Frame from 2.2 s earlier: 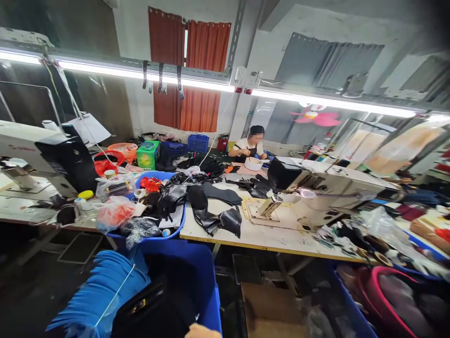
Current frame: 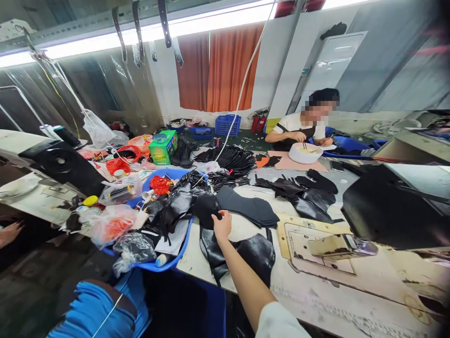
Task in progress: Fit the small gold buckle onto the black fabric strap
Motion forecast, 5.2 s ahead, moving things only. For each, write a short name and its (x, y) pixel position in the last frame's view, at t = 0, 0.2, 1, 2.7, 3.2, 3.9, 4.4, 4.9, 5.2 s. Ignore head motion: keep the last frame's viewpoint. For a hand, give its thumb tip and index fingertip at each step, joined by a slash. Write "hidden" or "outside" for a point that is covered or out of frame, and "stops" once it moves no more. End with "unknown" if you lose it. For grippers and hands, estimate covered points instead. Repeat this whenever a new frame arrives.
right hand: (217, 212)/(221, 211) (213, 211)/(217, 211) outside unknown

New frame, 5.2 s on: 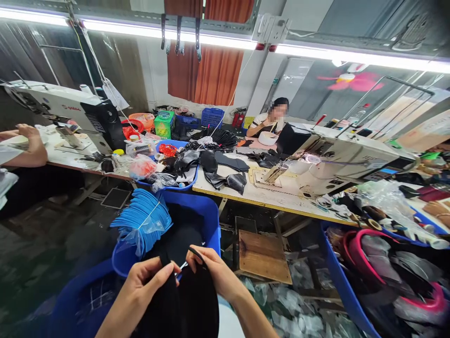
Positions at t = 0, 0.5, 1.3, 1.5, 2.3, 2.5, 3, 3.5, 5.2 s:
black fabric shoe upper with strap: (184, 305) (177, 302) (171, 308) (172, 310) (178, 311) (179, 312) (176, 308) (177, 310) hidden
left hand: (176, 260)/(178, 271) (178, 258)/(177, 267) (173, 250)/(171, 262) (171, 249)/(170, 261) (185, 267)/(184, 271) (188, 268)/(179, 285) (182, 265)/(173, 288) (188, 272)/(172, 292) unknown
right hand: (191, 248)/(196, 269) (178, 265)/(193, 285) (182, 265)/(186, 281) (181, 266)/(185, 282) (184, 265)/(184, 272) (185, 267)/(189, 275) (190, 266)/(189, 274) (185, 273)/(187, 275) (201, 261)/(197, 254)

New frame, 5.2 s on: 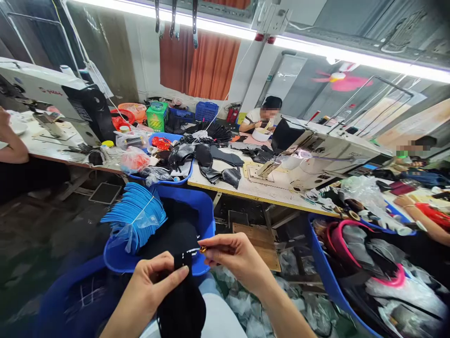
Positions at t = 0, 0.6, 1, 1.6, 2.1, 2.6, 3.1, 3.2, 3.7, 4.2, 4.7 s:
black fabric shoe upper with strap: hidden (181, 310) (183, 311) (181, 312) (179, 311) (177, 310) (180, 315) (180, 316) (182, 314) (182, 321) hidden
small gold buckle: (202, 249) (183, 250) (185, 254) (183, 260) (181, 266) (178, 263) (184, 268) (184, 269) (184, 265) (180, 271) hidden
right hand: (203, 254)/(198, 246) (183, 247)/(181, 248) (183, 254)/(183, 250) (184, 261)/(182, 257) (182, 273)/(179, 255) (185, 275)/(184, 274) (177, 262)/(182, 261) (175, 269)/(181, 263) (171, 264)/(183, 261) (167, 260)/(181, 259) unknown

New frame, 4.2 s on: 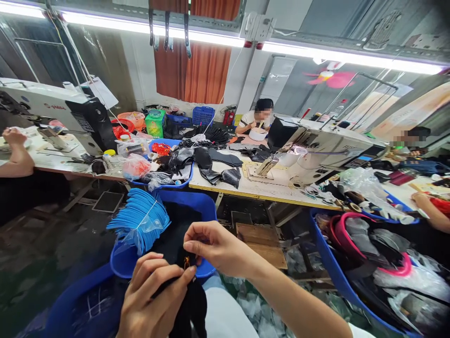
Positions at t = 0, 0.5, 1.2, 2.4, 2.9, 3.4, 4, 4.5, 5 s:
black fabric shoe upper with strap: (191, 305) (169, 306) hidden outside (172, 335) (185, 335) (179, 279) (177, 282) (184, 275)
small gold buckle: (187, 262) (173, 237) hidden (161, 282) (174, 276) (181, 284) (171, 253) (162, 252) (155, 252)
left hand: (176, 274)/(195, 273) (154, 272)/(198, 270) (202, 243)/(181, 260) (171, 268)/(160, 283) (185, 269)/(176, 281) (183, 268)/(176, 288) (179, 245)/(167, 245) (180, 257)/(170, 251) (155, 244)/(150, 241)
right hand: (174, 249)/(187, 252) (168, 197)/(178, 223) unknown

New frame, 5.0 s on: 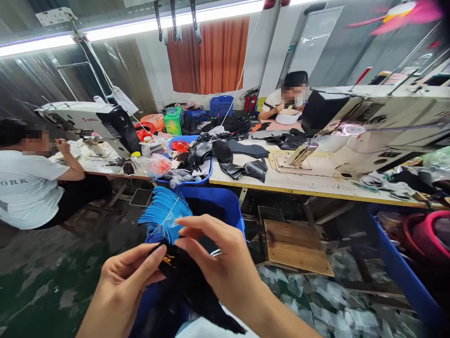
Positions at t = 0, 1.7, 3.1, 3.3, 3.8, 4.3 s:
black fabric shoe upper with strap: (197, 291) (230, 161) (230, 170) stops
small gold buckle: (168, 259) (233, 173) (238, 182) stops
left hand: (166, 252)/(164, 246) (234, 170)/(232, 176) (237, 183)/(236, 182) (239, 183)/(236, 182) (238, 181)/(236, 184) (241, 182)/(238, 184)
right hand: (178, 244)/(174, 236) (237, 156)/(235, 166) (239, 180)/(239, 177) (239, 177)/(238, 177) (242, 183)/(237, 177) (242, 177)/(241, 176)

